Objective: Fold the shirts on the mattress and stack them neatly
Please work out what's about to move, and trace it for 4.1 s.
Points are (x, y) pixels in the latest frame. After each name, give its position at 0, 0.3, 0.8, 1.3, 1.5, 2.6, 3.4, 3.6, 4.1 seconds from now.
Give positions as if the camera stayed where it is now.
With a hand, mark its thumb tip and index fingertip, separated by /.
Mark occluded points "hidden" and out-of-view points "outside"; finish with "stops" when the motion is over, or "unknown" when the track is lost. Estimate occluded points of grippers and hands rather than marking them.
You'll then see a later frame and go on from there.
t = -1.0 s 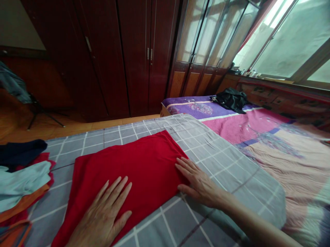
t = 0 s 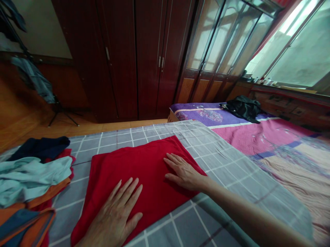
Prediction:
red shirt: (142, 178) (143, 178) (144, 178) (148, 184) (146, 189) (144, 180) (148, 179) (148, 182) (141, 184)
left hand: (139, 211)/(145, 187) (139, 211)/(145, 187) (138, 211)/(144, 186) (133, 204)/(136, 181) (119, 190)/(115, 172) (127, 199)/(125, 178) (126, 199)/(125, 177) (126, 200)/(125, 177) (120, 189)/(122, 171)
right hand: (166, 174)/(165, 156) (162, 154)/(164, 145) (159, 145)/(160, 141) (129, 169)/(128, 157) (125, 173)/(124, 158) (182, 160)/(182, 148) (190, 167)/(199, 169) (189, 167)/(193, 169) (177, 159)/(173, 153)

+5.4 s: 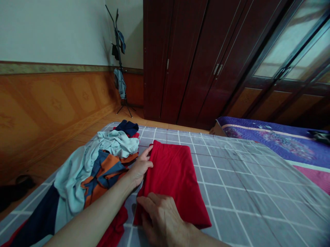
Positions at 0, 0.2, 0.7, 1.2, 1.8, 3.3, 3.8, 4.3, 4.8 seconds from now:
left hand: (153, 166)/(154, 146) (151, 166)/(152, 146) (154, 166)/(156, 150) (154, 163)/(153, 149) (171, 185)/(171, 166) (154, 215)/(168, 215) (152, 215)/(164, 220) (196, 236)/(204, 227) outside/(211, 228)
right hand: (146, 221)/(137, 208) (147, 222)/(137, 209) (149, 230)/(139, 219) (147, 233)/(139, 224) (200, 225)/(184, 200) (212, 229)/(196, 206) (211, 231)/(194, 207) (203, 219)/(191, 213) (196, 176)/(186, 166)

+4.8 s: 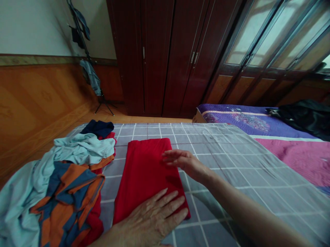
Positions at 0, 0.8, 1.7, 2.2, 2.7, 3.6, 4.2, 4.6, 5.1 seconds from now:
red shirt: (150, 177) (150, 176) (150, 178) (150, 172) (150, 174) (151, 172) stops
left hand: (172, 246)/(189, 213) (170, 227)/(186, 215) (167, 223)/(176, 194) (168, 217)/(176, 192) (161, 202)/(166, 175) stops
right hand: (174, 167)/(164, 159) (153, 161)/(152, 145) (137, 167)/(135, 150) (127, 146)/(131, 137) (122, 164)/(124, 145) (129, 158)/(126, 156) (129, 160)/(128, 154) (129, 162)/(128, 152) (129, 163)/(126, 151)

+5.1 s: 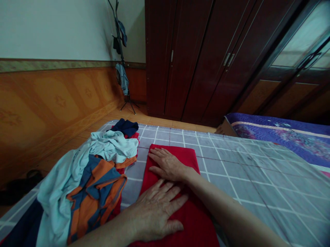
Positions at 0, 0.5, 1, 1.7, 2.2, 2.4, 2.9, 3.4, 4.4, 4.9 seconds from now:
left hand: (185, 230)/(190, 195) (185, 229)/(190, 195) (185, 229)/(189, 195) (183, 217)/(186, 186) (180, 209)/(178, 178) (179, 210)/(178, 178) outside/(206, 221) outside/(213, 243) outside/(214, 240) outside/(222, 241)
right hand: (151, 170)/(148, 156) (162, 168)/(156, 167) (161, 165)/(149, 156) (166, 156)/(157, 151) (171, 151)/(173, 138) (181, 158)/(183, 146) (195, 158)/(195, 159) (192, 159)/(196, 145) (182, 172)/(188, 152) (191, 173)/(199, 156)

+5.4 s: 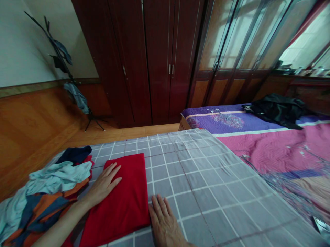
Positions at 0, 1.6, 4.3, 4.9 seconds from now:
red shirt: (121, 193) (142, 190) (192, 175) (192, 175)
pale gray-blue shirt: (41, 183) (41, 183) (41, 183) outside
left hand: (119, 177)/(120, 167) (127, 172)/(124, 171) unknown
right hand: (144, 243)/(147, 207) (174, 224)/(161, 205) unknown

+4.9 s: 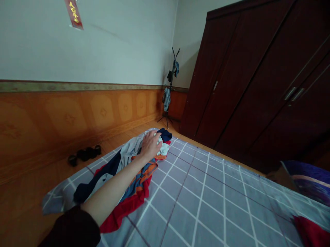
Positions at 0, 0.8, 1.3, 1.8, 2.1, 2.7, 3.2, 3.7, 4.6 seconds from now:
pale gray-blue shirt: (129, 152) (139, 160) (189, 193) (185, 190) (193, 195) (193, 197) (194, 202) (190, 213) (182, 208)
left hand: (161, 142)/(163, 135) (179, 160)/(179, 167) (184, 186)/(186, 173) (174, 164)/(176, 165) (178, 206)/(186, 210) outside outside/(211, 235) (179, 181)/(178, 184) (197, 206)/(199, 183)

